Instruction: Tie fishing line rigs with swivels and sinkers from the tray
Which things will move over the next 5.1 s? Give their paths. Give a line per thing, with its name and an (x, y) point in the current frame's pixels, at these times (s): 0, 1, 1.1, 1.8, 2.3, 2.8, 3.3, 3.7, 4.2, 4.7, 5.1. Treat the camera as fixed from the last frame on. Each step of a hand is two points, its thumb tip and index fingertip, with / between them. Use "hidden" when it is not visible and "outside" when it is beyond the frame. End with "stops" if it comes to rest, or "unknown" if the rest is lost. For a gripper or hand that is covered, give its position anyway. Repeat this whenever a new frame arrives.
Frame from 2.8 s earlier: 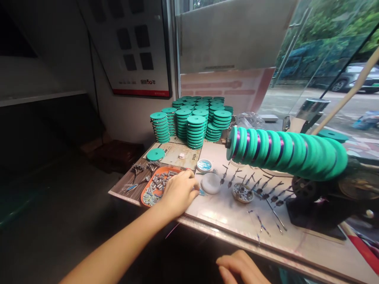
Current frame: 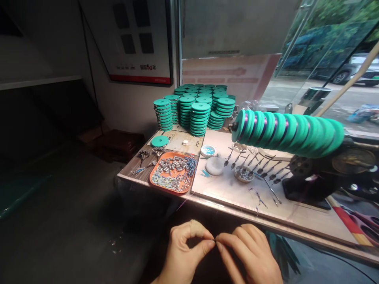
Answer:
left hand: (216, 240)/(215, 246) (213, 239)/(214, 246) (213, 239)/(213, 246) (208, 237)/(211, 245) stops

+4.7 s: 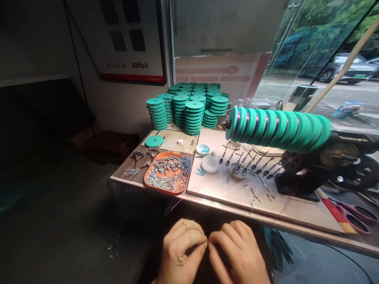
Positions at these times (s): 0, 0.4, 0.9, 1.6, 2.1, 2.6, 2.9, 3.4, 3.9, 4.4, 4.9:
left hand: (204, 238)/(209, 248) (202, 237)/(208, 249) (200, 235)/(206, 249) (200, 235)/(205, 249) (201, 237)/(204, 252) (200, 236)/(205, 249) (199, 236)/(204, 249) (199, 230)/(205, 241) (202, 230)/(208, 239) (208, 236)/(212, 231) (207, 236)/(210, 241)
right hand: (215, 241)/(211, 249) (214, 241)/(210, 249) (213, 238)/(211, 247) (213, 238)/(210, 247) (213, 239)/(206, 239) (215, 236)/(208, 241) (215, 237)/(208, 242) (214, 232)/(208, 230) (221, 227)/(216, 233) (220, 231)/(215, 232) (218, 229)/(212, 237)

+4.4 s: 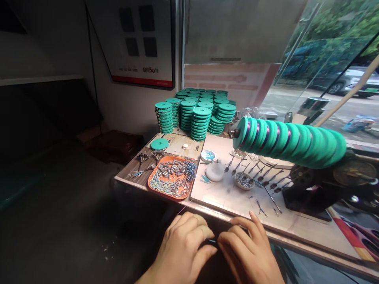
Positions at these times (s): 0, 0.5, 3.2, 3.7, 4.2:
thin pink fishing line: (181, 211) (182, 210) (205, 238) (205, 238) (188, 212)
left hand: (212, 248)/(216, 243) (211, 247)/(214, 253) (203, 234)/(193, 221) (200, 234)/(193, 221) (207, 235)/(220, 228)

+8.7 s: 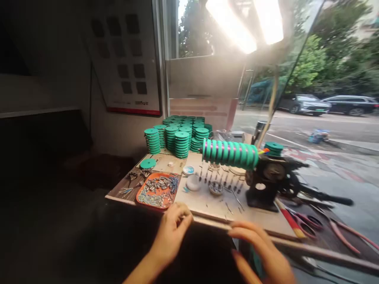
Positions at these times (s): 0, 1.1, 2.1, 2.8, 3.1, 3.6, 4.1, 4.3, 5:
small blue rig sleeve: hidden (192, 223) (183, 248) (180, 240) (181, 245) (181, 248) (182, 244) (185, 243) (198, 214)
left hand: (193, 214)/(191, 225) (187, 225)/(189, 223) (180, 244)/(177, 257) (174, 241)/(175, 250) (178, 242)/(177, 253) (177, 244)/(176, 254) (179, 242)/(179, 253) (181, 239)/(183, 247) (185, 223)/(188, 209)

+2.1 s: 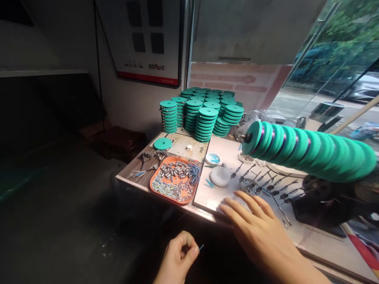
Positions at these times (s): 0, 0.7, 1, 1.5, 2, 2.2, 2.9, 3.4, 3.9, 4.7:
small blue rig sleeve: (201, 248) (202, 246) (202, 248) (200, 250) (205, 252) (210, 254) (227, 217) hidden hidden hidden
left hand: (198, 245)/(193, 254) (194, 245)/(195, 257) (197, 244)/(195, 256) (196, 245)/(194, 256) (200, 247)/(200, 261) (205, 247)/(207, 258) (212, 229)/(218, 213) (204, 236)/(213, 208) (207, 242)/(213, 210) (201, 232)/(214, 208)
right hand: (239, 217)/(222, 210) (219, 246)/(212, 252) (225, 230)/(212, 223) (208, 245)/(207, 253) (216, 249)/(209, 251) (218, 252)/(213, 251) (237, 224)/(233, 229) (226, 211)/(231, 222) (226, 209)/(228, 220) (276, 222)/(262, 224)

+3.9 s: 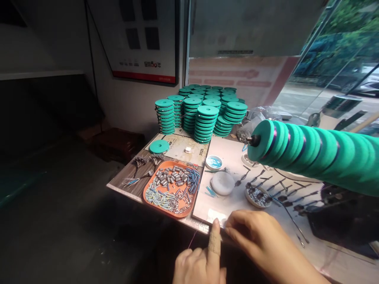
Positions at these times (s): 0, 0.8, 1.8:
left hand: (210, 261)/(215, 224) (202, 250)/(217, 222) (259, 269)/(256, 261)
right hand: (230, 225)/(234, 238) (294, 247)/(274, 245) (273, 248)/(269, 259)

